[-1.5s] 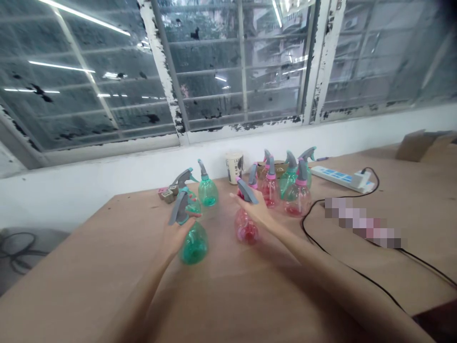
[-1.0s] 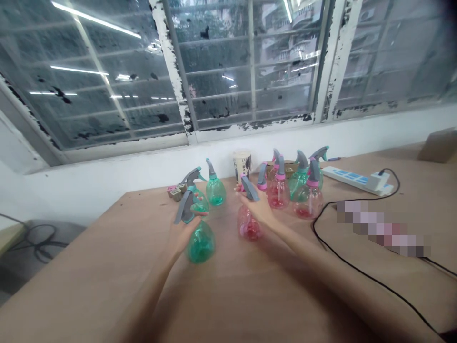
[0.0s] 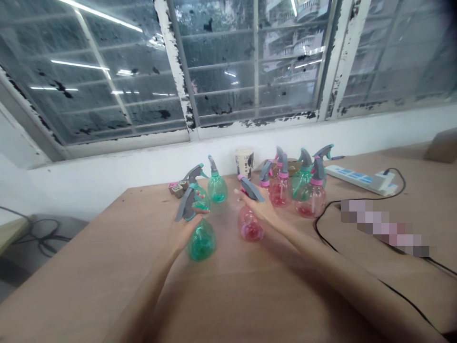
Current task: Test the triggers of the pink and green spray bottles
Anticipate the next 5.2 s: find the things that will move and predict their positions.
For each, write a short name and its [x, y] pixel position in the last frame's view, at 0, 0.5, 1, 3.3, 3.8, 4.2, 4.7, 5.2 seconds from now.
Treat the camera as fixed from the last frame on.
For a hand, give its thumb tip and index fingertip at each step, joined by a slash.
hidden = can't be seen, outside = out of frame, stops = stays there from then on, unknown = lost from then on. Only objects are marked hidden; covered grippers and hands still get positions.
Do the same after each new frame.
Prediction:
green spray bottle with grey trigger: [201, 234] [200, 235] [201, 233] [159, 286] [144, 303] [172, 280] [181, 273] [197, 253]
pink spray bottle with grey trigger: [251, 218] [250, 222] [250, 222] hidden [162, 222] [163, 227] stops
green spray bottle with grey trigger: [199, 194] [199, 194] [199, 194] [199, 194] [199, 194] [199, 194] [198, 192] [241, 229]
left hand: [203, 211]/[208, 213] [203, 211]/[207, 213] [209, 211]/[207, 207] [170, 250]/[178, 227] [157, 260]/[163, 243] [182, 242]/[185, 239] [188, 241]/[190, 229] [201, 226]/[202, 208]

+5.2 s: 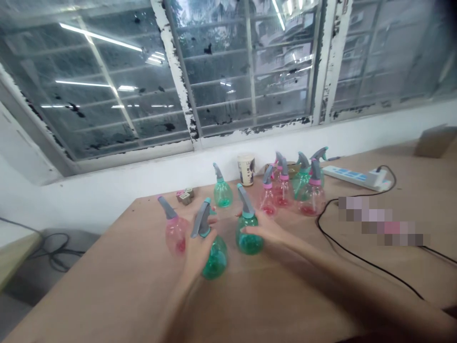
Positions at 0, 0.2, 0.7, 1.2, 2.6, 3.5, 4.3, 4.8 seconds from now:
green spray bottle with grey trigger: [213, 251] [219, 232] [221, 223] [219, 224] [241, 242] [247, 245] stops
green spray bottle with grey trigger: [249, 230] [277, 235] [329, 232] [319, 233] [286, 218] stops
left hand: [214, 227]/[214, 211] [221, 211]/[221, 199] [224, 202]/[223, 190] [224, 206]/[226, 194] [253, 225]/[258, 212] [258, 226]/[258, 204] [266, 222]/[262, 214] [261, 218]/[258, 216]
right hand: [242, 229]/[237, 216] [264, 232]/[260, 224] [316, 217]/[315, 214] [310, 219]/[309, 216] [276, 209]/[276, 209] stops

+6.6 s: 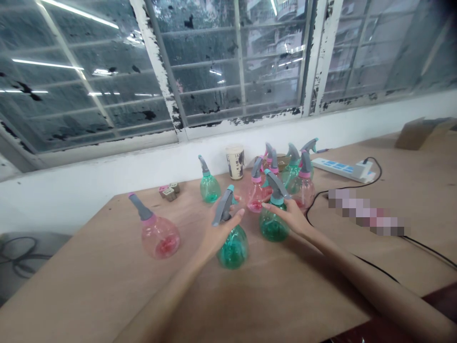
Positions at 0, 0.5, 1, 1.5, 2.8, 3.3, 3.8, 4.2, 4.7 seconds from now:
green spray bottle with grey trigger: [232, 240] [232, 239] [231, 244] [231, 242] [176, 235] [174, 220] stops
green spray bottle with grey trigger: [275, 217] [274, 217] [275, 217] [275, 217] [277, 219] [277, 219] [278, 219] [280, 216] [283, 212]
pink spray bottle with grey trigger: [256, 191] [256, 191] [256, 191] [256, 191] [256, 191] [256, 191] [256, 191] [256, 191] [240, 203]
left hand: [243, 209]/[239, 199] [240, 211]/[235, 198] [240, 212]/[238, 208] [242, 210]/[239, 200] [171, 207]/[167, 204] [173, 194]/[156, 186] [180, 238]/[162, 222] [254, 194]/[241, 182] [248, 193]/[240, 192]
right hand: [264, 205]/[264, 204] [265, 206]/[265, 206] [264, 206]/[263, 204] [264, 206]/[264, 205] [267, 208]/[267, 208] [266, 208]/[267, 208] [267, 207]/[267, 207] [269, 203]/[268, 197] [274, 198]/[280, 181]

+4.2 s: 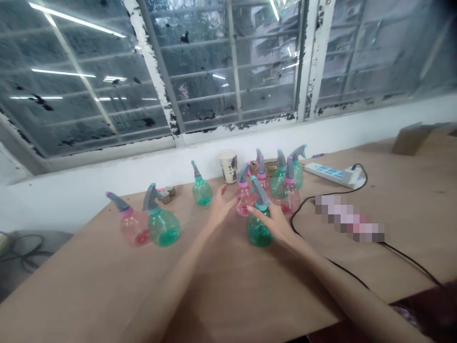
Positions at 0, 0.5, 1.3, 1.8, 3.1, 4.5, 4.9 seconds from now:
green spray bottle with grey trigger: [261, 222] [265, 218] [272, 220] [274, 222] [270, 225] [266, 230] [266, 229]
pink spray bottle with grey trigger: [244, 196] [228, 208] [196, 231] [198, 231] [202, 233] stops
left hand: [240, 199]/[229, 187] [235, 198]/[229, 197] [204, 232]/[192, 217] [205, 232]/[191, 218] [209, 236]/[198, 220] stops
right hand: [250, 209]/[251, 203] [256, 205]/[264, 188] [266, 208]/[259, 190] [264, 203]/[265, 202] [256, 212]/[252, 204] [252, 213]/[248, 201] [252, 213]/[255, 216]

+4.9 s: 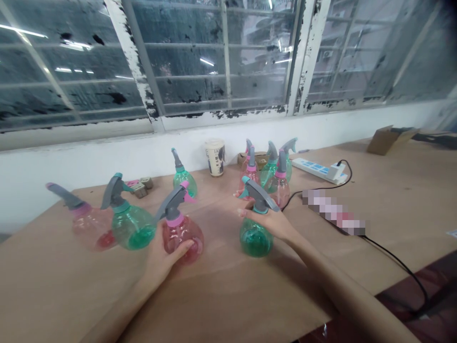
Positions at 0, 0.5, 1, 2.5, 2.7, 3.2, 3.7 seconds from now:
right hand: [241, 211]/[244, 215] [243, 213]/[244, 210] [241, 213]/[237, 200] [243, 210]/[246, 213] [242, 210]/[243, 208] [241, 211]/[240, 208] [246, 210]/[249, 210]

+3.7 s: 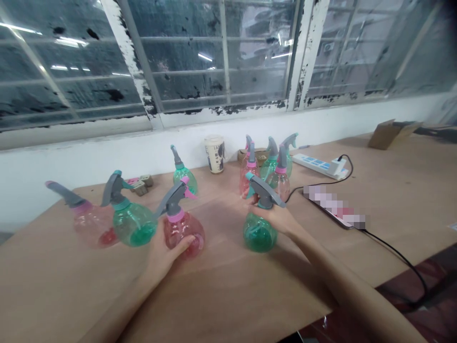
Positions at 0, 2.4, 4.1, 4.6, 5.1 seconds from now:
green spray bottle with grey trigger: [261, 226] [164, 211] stops
pink spray bottle with grey trigger: [183, 230] [193, 249] [192, 246] [189, 247] [194, 250]
pink spray bottle with grey trigger: [251, 170] [251, 170] [244, 203] [248, 203] [264, 231]
left hand: [191, 233]/[178, 215] [199, 255]/[191, 233] [197, 249]/[189, 230] [193, 246]/[185, 222] [206, 215]/[200, 190]
right hand: [247, 205]/[249, 205] [215, 180]/[221, 173] [227, 197]/[238, 182] [237, 210]/[246, 192] [255, 244]/[255, 210]

